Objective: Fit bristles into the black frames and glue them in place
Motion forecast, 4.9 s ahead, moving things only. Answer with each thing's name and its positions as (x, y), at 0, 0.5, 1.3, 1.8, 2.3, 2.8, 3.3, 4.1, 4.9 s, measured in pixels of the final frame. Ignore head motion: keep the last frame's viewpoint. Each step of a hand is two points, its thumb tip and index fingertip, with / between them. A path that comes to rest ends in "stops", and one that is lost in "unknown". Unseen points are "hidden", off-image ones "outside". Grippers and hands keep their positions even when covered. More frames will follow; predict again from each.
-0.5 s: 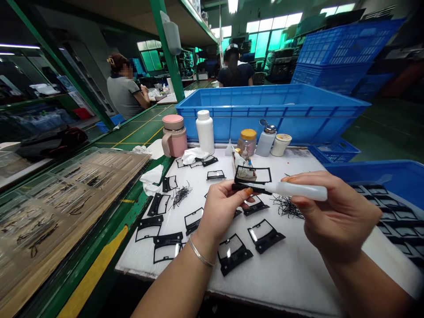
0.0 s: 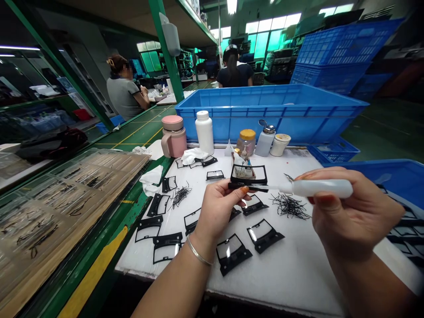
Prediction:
translucent white glue bottle: hidden hidden (314, 189) (314, 189) (335, 177) (288, 171) hidden hidden hidden
black plastic frame: (248, 178) (249, 178) (249, 178) (249, 179) (247, 176) (232, 168) (224, 165) (237, 171) (244, 174)
left hand: (250, 187)/(252, 190) (250, 188)/(251, 190) (250, 187)/(251, 190) (250, 187)/(251, 189) (248, 186)/(249, 189) (234, 178)/(235, 178) (225, 174)/(228, 173) (239, 180)/(240, 182) (245, 184)/(247, 185)

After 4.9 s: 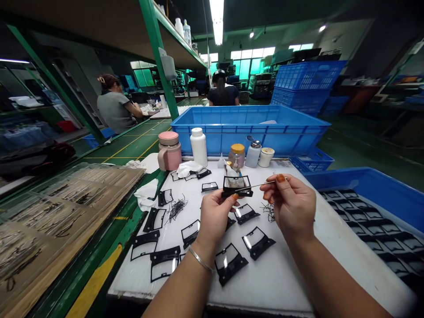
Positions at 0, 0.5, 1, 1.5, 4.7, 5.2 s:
black plastic frame: (237, 185) (237, 185) (218, 179) (214, 177) hidden hidden
thin metal pick: (257, 185) (256, 186) (265, 179) (233, 171) hidden hidden
left hand: (238, 194)/(240, 195) (237, 193)/(239, 195) (222, 186)/(222, 184) (217, 184)/(218, 182) (321, 308)/(317, 310) outside
right hand: (277, 175)/(268, 179) (279, 176)/(271, 179) (293, 168)/(284, 173) (234, 170)/(236, 175) (369, 195)/(360, 195) (275, 247)/(269, 249)

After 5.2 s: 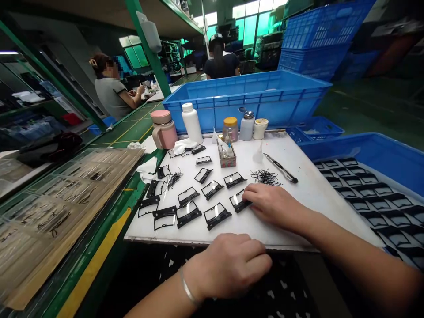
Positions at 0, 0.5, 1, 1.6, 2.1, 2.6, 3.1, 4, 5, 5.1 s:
black plastic frame: (240, 201) (238, 173) (242, 146) (243, 155) (241, 162) (260, 141) (258, 144) (259, 141) (245, 150) (239, 154)
left hand: (260, 263)/(264, 265) (228, 190)/(225, 181) (231, 155)/(232, 154) (233, 162)/(233, 158) (238, 164)/(232, 159) (254, 183)/(253, 185) (265, 181)/(263, 187) (256, 180)/(260, 186) (239, 157)/(244, 157) (234, 157)/(239, 160)
right hand: (255, 203)/(250, 205) (238, 180)/(237, 178) (259, 163)/(258, 162) (252, 159)/(251, 165) (238, 156)/(235, 153) (264, 143)/(265, 140) (261, 146)/(261, 144) (263, 143)/(264, 142) (254, 150)/(251, 151) (248, 154)/(244, 156)

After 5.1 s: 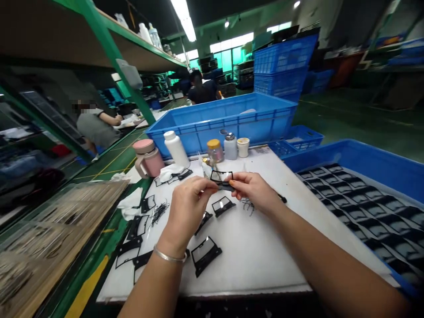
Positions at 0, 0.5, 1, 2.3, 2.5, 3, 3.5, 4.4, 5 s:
black plastic frame: (222, 179) (212, 186) (212, 187) (212, 188) (212, 188) (213, 188) (212, 188) (219, 184) (217, 187)
left hand: (214, 188)/(219, 190) (215, 192)/(215, 192) (213, 191)/(216, 192) (211, 188)/(202, 179) (211, 188)/(202, 180) (212, 188)/(203, 180) (211, 188)/(203, 180) (166, 185)/(166, 183) (159, 200)/(164, 201)
right hand: (229, 182)/(225, 183) (219, 189)/(214, 190) (219, 190)/(213, 192) (219, 192)/(215, 189) (218, 192)/(214, 189) (219, 193)/(214, 190) (220, 194)/(213, 191) (223, 190)/(223, 184) (223, 190)/(222, 186)

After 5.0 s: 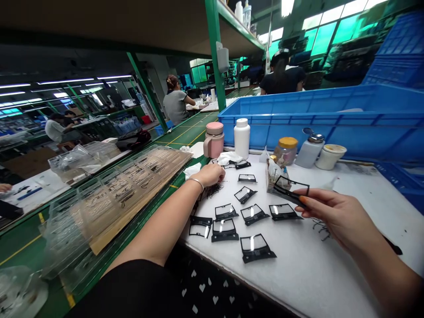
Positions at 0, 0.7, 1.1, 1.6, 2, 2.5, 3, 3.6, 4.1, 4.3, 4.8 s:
black plastic frame: (290, 190) (294, 188) (299, 185) (299, 187) (298, 185) (298, 188) (299, 187) (300, 186) (301, 187) (298, 188) (295, 194)
thin black bristle strip: hidden hidden hidden (276, 182) (292, 188) (294, 192) (291, 192) (288, 192) (296, 192) (296, 194) hidden
left hand: (217, 179)/(221, 181) (240, 177)/(245, 180) (252, 185)/(253, 181) (265, 182)/(267, 183) (282, 191)/(291, 191) (287, 190)/(292, 191) (292, 190)/(291, 189) (285, 187)/(282, 183) (286, 193)/(294, 195) (286, 194)/(293, 195) (284, 196)/(290, 188)
right hand: (300, 197)/(295, 192) (302, 194)/(297, 190) (306, 194)/(302, 189) (306, 193)/(302, 188) (305, 192)/(301, 190) (304, 192)/(300, 193) (305, 192)/(302, 191) (307, 190)/(304, 190) (307, 191)/(304, 191) (305, 192)/(302, 193) (303, 193)/(299, 198)

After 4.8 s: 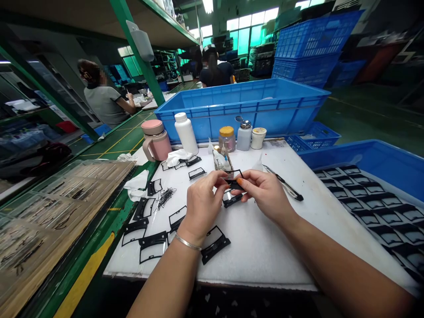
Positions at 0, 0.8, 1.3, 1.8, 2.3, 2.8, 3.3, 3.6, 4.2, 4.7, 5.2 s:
right hand: (236, 178)/(235, 183) (234, 187)/(232, 182) stops

